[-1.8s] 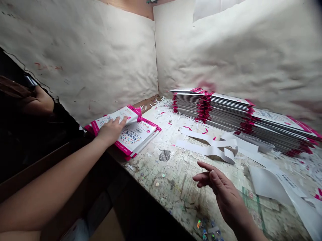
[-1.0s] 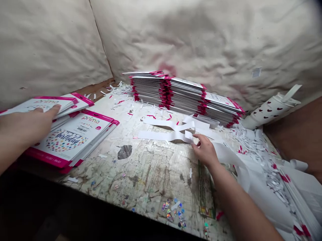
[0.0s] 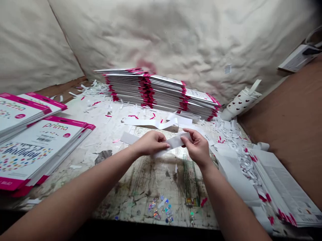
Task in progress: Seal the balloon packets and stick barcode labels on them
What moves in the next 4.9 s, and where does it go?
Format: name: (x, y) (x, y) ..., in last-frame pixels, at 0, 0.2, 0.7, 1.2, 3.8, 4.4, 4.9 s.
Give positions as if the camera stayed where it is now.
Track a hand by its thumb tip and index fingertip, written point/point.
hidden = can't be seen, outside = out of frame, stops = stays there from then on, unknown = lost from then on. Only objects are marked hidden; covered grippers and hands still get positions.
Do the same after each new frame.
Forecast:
bundle of pink and white balloon packets: hidden hidden hidden hidden (204, 93) (198, 191) (195, 214)
white paper band: (169, 143) (170, 144) (173, 143) (164, 128) (164, 161) stops
left hand: (170, 146)/(168, 146) (168, 145)/(170, 138) (165, 146)/(171, 140) (167, 124)/(165, 122) unknown
right hand: (182, 138)/(183, 130) (187, 141)/(185, 135) (189, 141)/(189, 140) (184, 127)/(180, 129) (226, 100)/(218, 101) (207, 201)/(212, 177) (202, 227)/(225, 176)

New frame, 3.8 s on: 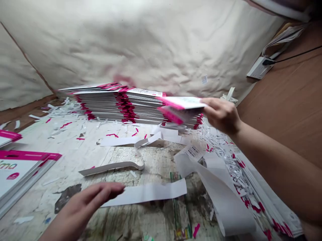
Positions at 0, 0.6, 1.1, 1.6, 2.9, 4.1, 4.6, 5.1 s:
bundle of pink and white balloon packets: (182, 107) (178, 236) outside outside (128, 211) (148, 219) (208, 174) (153, 203)
white paper band: (143, 193) (143, 193) (143, 193) (143, 193) (143, 193) hidden (121, 213) (113, 205)
right hand: (204, 114)/(198, 115) outside/(195, 212) outside/(207, 214) outside/(218, 212) (134, 203)/(138, 189) (161, 196)/(151, 185) (209, 168)/(201, 157) (159, 192)/(158, 185)

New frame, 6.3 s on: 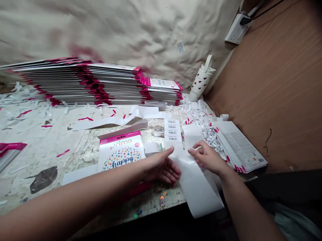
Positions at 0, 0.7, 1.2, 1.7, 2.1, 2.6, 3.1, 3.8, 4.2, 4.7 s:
white paper band: (80, 175) (80, 175) (80, 175) (80, 176) (79, 177) (66, 181) (92, 169) (116, 163) (118, 161) (113, 166)
long backing strip of barcode labels: (187, 164) (189, 153) (190, 156) (187, 136) (179, 152) stops
barcode label: (173, 138) (182, 128) (181, 131) (207, 128) (151, 127) (165, 126) (121, 143) (129, 150) (127, 149) (128, 152)
left hand: (174, 145)/(180, 172) (180, 118)/(186, 121) (181, 119)/(185, 118) (177, 94)/(178, 105) (82, 175)/(80, 167) (72, 179)/(54, 191) (112, 160)/(106, 168) (127, 160)/(124, 165) (120, 165)/(126, 166) (131, 186)/(127, 166)
right hand: (189, 153)/(191, 148) (191, 130)/(194, 122) (192, 130)/(192, 125) (185, 175)/(210, 135) (156, 151)/(152, 128) (158, 146)/(166, 124) (124, 176)/(118, 149) (134, 177)/(126, 154) (135, 177)/(125, 156) (132, 153)/(136, 148)

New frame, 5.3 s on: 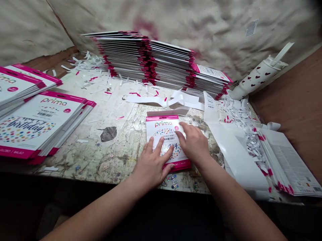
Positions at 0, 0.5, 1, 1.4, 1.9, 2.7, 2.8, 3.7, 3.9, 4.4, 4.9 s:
bundle of pink and white balloon packets: (166, 144) (165, 143) (165, 138) (177, 117) (47, 113) (26, 125) stops
bundle of pink and white balloon packets: hidden hidden hidden hidden hidden hidden hidden (166, 40) (162, 42) (165, 39) (166, 121)
white paper band: (161, 137) (161, 137) (163, 128) (166, 117) (40, 110) (27, 119) stops
white paper band: (167, 112) (167, 112) (167, 112) (167, 112) (167, 112) (175, 118) (173, 119) (155, 137) (151, 136) (140, 137) (139, 138)
barcode label: (170, 137) (169, 137) (169, 130) (170, 120) (110, 120) (28, 119) stops
left hand: (172, 165)/(173, 148) (155, 147)/(148, 134) (123, 118)/(136, 104) (179, 160)/(147, 114) (38, 145)/(51, 116) (170, 123)/(167, 128) (170, 116)/(173, 118) (145, 136)/(154, 131) (155, 138)/(161, 134) (158, 147)/(167, 140) unknown
right hand: (175, 134)/(176, 125) (179, 147)/(180, 135) (179, 150)/(176, 141) (180, 129)/(182, 117) (160, 137)/(159, 119) (179, 126)/(172, 122) (180, 129)/(174, 129) (176, 54)/(173, 41) (170, 55)/(168, 41) (178, 48)/(173, 42) (202, 105)/(191, 93)

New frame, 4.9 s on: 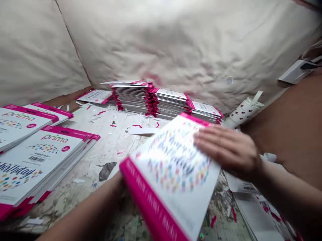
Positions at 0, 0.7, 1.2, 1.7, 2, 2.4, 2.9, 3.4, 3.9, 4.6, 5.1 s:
bundle of pink and white balloon packets: (174, 167) (200, 180) (206, 174) (202, 185) (189, 214) (193, 192) (234, 166) (173, 183) (171, 177) stops
white paper band: (143, 178) (145, 187) (145, 187) (112, 162) (146, 171) (162, 181) (166, 171) (134, 177) (141, 172) (150, 169) (150, 169)
long backing strip of barcode labels: (241, 184) (241, 184) (241, 184) (241, 184) (241, 184) (241, 184) (241, 184) (241, 184) (241, 184) (257, 184) (278, 200)
right hand: (203, 152)/(194, 143) (204, 192)/(207, 174) (216, 173)/(216, 160) (212, 175)/(207, 162) (198, 186)/(187, 176) (206, 178)/(199, 166) (242, 162)/(233, 158) (177, 170)/(174, 165) (173, 165)/(174, 161) (262, 186)/(263, 176) (271, 184)/(280, 179)

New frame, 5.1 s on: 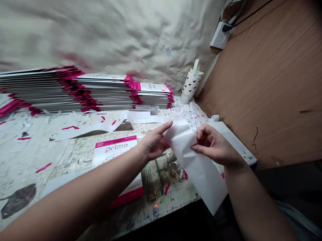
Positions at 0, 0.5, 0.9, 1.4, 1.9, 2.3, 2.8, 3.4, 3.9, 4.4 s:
white paper band: (70, 179) (70, 179) (70, 179) (70, 179) (70, 179) (77, 180) (69, 192) (54, 190) (79, 183) (99, 171)
long backing strip of barcode labels: (191, 157) (191, 151) (188, 162) (187, 163) (178, 127) (178, 144) stops
barcode label: hidden (175, 131) (180, 144) (182, 147) (183, 139) (148, 138) (152, 137) (152, 130) (110, 148) (115, 158)
left hand: (176, 125)/(181, 128) (188, 145)/(188, 136) (180, 126)/(186, 125) (178, 128)/(185, 126) (171, 98)/(174, 108) (75, 187)/(81, 170) outside/(29, 141) (61, 185)/(55, 189) (103, 170)/(96, 176) (117, 169)/(113, 172)
right hand: (191, 145)/(198, 138) (193, 139)/(196, 125) (193, 141)/(197, 132) (191, 145)/(193, 136) (177, 178)/(186, 141) (155, 158)/(151, 133) (157, 156)/(156, 132) (155, 155)/(157, 130) (117, 184)/(110, 155) (126, 185)/(117, 161)

